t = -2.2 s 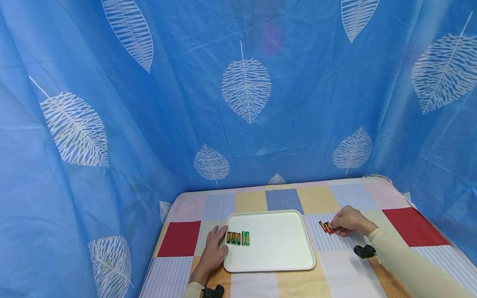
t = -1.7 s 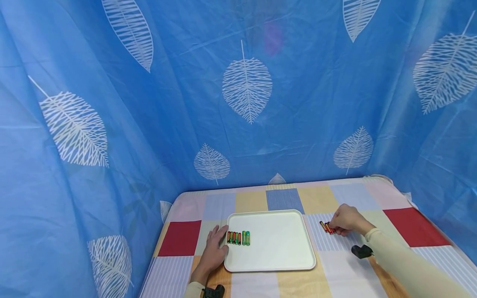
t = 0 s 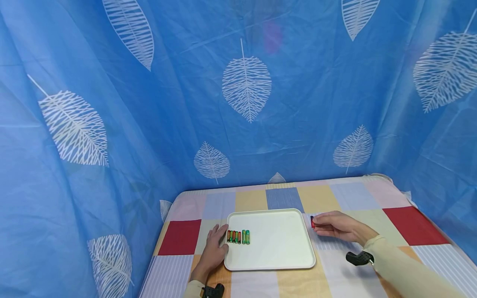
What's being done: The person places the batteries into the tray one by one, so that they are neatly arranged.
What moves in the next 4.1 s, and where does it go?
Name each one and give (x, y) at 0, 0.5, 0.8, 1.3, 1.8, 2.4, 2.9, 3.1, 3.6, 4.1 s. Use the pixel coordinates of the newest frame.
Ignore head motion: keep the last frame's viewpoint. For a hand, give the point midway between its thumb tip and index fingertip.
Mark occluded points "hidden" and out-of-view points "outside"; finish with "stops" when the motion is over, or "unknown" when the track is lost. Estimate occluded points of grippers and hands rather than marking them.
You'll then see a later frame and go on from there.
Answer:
red and black battery: (312, 222) (291, 227) (277, 231) (258, 236) (243, 235) (232, 233) stops
right hand: (315, 222) (292, 227) (278, 232) (260, 237) (244, 235) (232, 233) (232, 235) (232, 235) (232, 235) (233, 229)

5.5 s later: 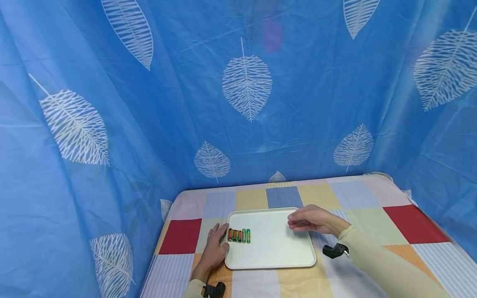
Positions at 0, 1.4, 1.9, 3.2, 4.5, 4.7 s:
red and black battery: (326, 225) (326, 225) (326, 225) (330, 224) (281, 222) (269, 224)
right hand: (290, 220) (334, 223) (331, 225) (332, 223) (282, 222) (271, 224)

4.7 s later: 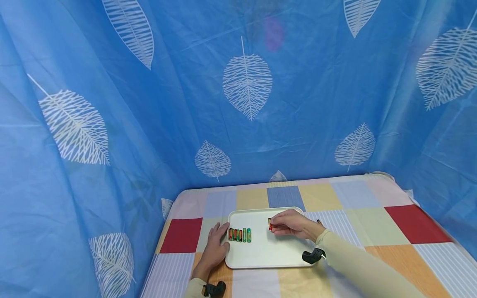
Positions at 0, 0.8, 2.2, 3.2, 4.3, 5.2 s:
red and black battery: (270, 223) (240, 230) (234, 234) stops
right hand: (272, 224) (240, 230) (236, 233) (256, 222) (300, 216) (331, 217)

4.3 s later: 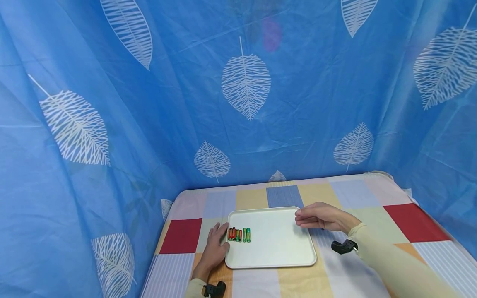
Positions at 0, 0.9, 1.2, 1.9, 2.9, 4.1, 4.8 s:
red and black battery: (320, 224) (320, 224) (320, 224) (320, 224) (320, 223) (307, 218) (272, 219)
right hand: (299, 216) (329, 216) (329, 218) (326, 222) (323, 226) (308, 218) (272, 221)

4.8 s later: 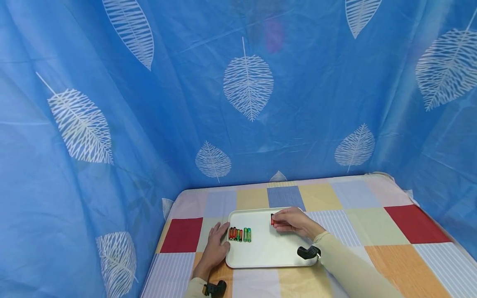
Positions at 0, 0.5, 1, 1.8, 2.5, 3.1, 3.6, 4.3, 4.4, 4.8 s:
red and black battery: (273, 219) (256, 222) (244, 228) (239, 230) stops
right hand: (273, 221) (257, 223) (245, 228) (238, 231) (239, 231) (251, 225) (257, 230) (253, 230) stops

